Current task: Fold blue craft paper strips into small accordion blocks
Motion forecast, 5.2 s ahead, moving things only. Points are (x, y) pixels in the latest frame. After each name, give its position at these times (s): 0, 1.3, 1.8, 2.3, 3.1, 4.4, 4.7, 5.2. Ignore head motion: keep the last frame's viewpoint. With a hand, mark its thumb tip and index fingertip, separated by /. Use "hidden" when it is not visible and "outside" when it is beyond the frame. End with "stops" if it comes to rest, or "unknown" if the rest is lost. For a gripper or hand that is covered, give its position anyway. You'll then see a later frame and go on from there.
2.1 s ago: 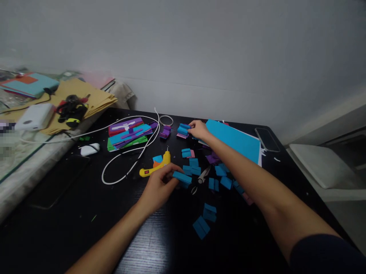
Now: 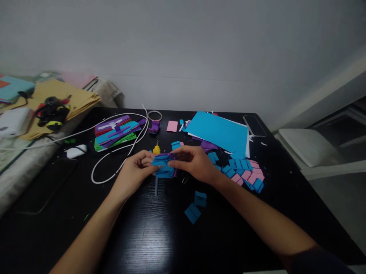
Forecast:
blue and purple folded paper stack: (166, 166) (165, 187) (171, 174) (172, 149) (174, 123) stops
large blue craft paper sheet: (219, 133) (219, 133) (219, 133) (219, 133) (219, 133) (217, 128) (218, 125) (255, 93)
left hand: (164, 165)/(158, 160) (157, 191)/(162, 178) (166, 173)/(160, 173) (177, 171)/(166, 177) (169, 168)/(167, 176) (178, 177)/(171, 191) (178, 178)/(170, 193) (169, 166)/(170, 161)
right hand: (167, 165)/(168, 156) (173, 187)/(171, 172) (174, 169)/(175, 161) unknown

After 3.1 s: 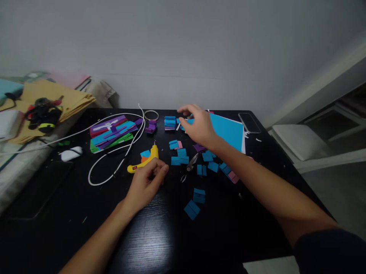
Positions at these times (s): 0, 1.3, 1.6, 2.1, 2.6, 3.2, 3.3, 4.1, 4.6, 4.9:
large blue craft paper sheet: (226, 131) (214, 126) (214, 123) (249, 90) (190, 175) (190, 167) (189, 167) (147, 128) (169, 140) (188, 152)
left hand: (167, 166)/(166, 175) (176, 175)/(170, 189) (177, 177)/(170, 191) (167, 164)/(168, 159) (156, 156)/(159, 153) (166, 162)/(162, 154) (165, 161)/(161, 156) (134, 145)/(128, 141) (151, 152)/(143, 149) (157, 161)/(161, 153)
right hand: (181, 119)/(177, 113) (213, 144)/(212, 135) (221, 131)/(218, 134) (268, 121)/(266, 120) (212, 170)/(213, 161) (215, 161)/(210, 159) (214, 163)/(210, 159) (305, 89)/(308, 83) (206, 146)/(202, 141) (209, 130)/(204, 132)

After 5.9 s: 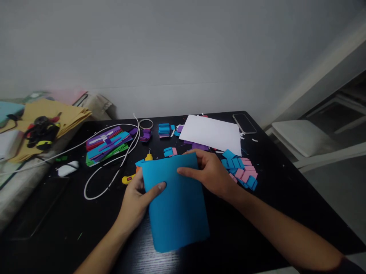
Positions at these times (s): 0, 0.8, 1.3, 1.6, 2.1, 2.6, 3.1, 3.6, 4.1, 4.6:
large blue craft paper sheet: (176, 202) (174, 197) (173, 196) (173, 195) (173, 202) (175, 210) (174, 212) (174, 199) (174, 193) (182, 240)
left hand: (165, 182)/(159, 168) (163, 181)/(154, 168) (165, 182)/(153, 169) (165, 183)/(154, 170) (147, 169)/(147, 173) (141, 166)/(140, 180) (140, 165)/(141, 171) (146, 165)/(147, 175) (153, 167)/(151, 180) (182, 192)/(168, 205)
right hand: (177, 169)/(178, 158) (184, 160)/(181, 158) (184, 159)/(180, 156) (184, 158)/(180, 156) (184, 159)/(180, 159) (184, 158)/(181, 160) (182, 158)/(179, 160) (185, 154)/(186, 160) (190, 148)/(191, 156) (178, 184)/(178, 176)

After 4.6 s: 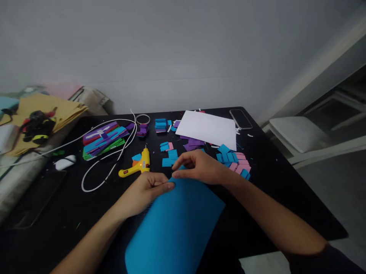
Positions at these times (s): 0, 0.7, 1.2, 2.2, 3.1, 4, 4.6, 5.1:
large blue craft paper sheet: (174, 227) (182, 224) (187, 209) (170, 182) (167, 192) (162, 201) (157, 236) (159, 256)
left hand: (176, 183)/(162, 196) (171, 184)/(160, 191) (163, 186)/(161, 175) (165, 160)/(163, 145) (169, 154)/(169, 155) (131, 176)/(125, 185) (128, 205)/(121, 220) (145, 212)/(145, 203)
right hand: (172, 176)/(172, 169) (198, 210)/(192, 195) (196, 182)/(197, 174) (183, 147)/(172, 143) (181, 152)/(170, 150) (193, 162)/(192, 160) (175, 196)/(185, 200) (156, 216)/(163, 221)

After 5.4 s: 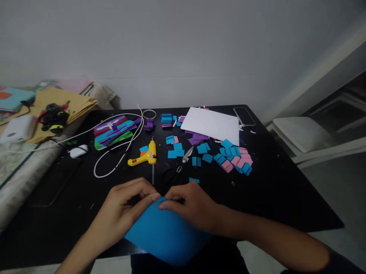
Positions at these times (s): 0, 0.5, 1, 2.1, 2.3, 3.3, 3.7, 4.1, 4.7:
large blue craft paper sheet: (165, 232) (137, 224) (151, 231) (182, 222) (184, 221) (174, 223) (175, 223) (180, 223) (179, 226)
small creased blue paper piece: (187, 195) (187, 195) (185, 178) (190, 172) stops
small creased blue paper piece: (194, 180) (194, 180) (197, 169) (201, 168) stops
left hand: (156, 192)/(153, 204) (116, 190)/(112, 194) (130, 191)/(125, 198) (172, 214)/(180, 197) (175, 213)/(181, 195) (164, 214)/(162, 194) stops
right hand: (159, 207)/(164, 212) (187, 206)/(187, 212) (189, 190)/(183, 180) (191, 208)/(179, 197) (195, 205)/(187, 193) (185, 207)/(176, 196) (183, 207)/(174, 195) (198, 189)/(192, 188) (181, 189)/(188, 199)

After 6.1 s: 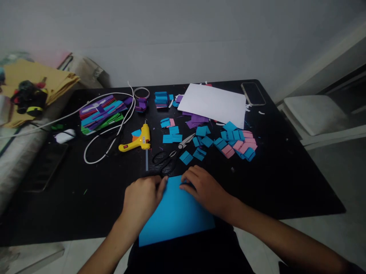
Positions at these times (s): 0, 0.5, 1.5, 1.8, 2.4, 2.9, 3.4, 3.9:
large blue craft paper sheet: (176, 209) (173, 209) (179, 206) (179, 207) (176, 209) (180, 181) (175, 161) (174, 163)
left hand: (165, 178)/(159, 191) (140, 183)/(135, 196) (169, 200)/(172, 184) (170, 202)/(172, 183) (167, 204)/(172, 186) (154, 182)/(157, 172) (147, 165)/(129, 147) (146, 170)/(140, 156)
right hand: (180, 187)/(182, 185) (181, 188)/(182, 185) (201, 182)/(197, 172) (202, 220)/(193, 197) (205, 228)/(199, 227) (213, 138)/(209, 140) (204, 153)/(207, 149) (208, 160)/(211, 147)

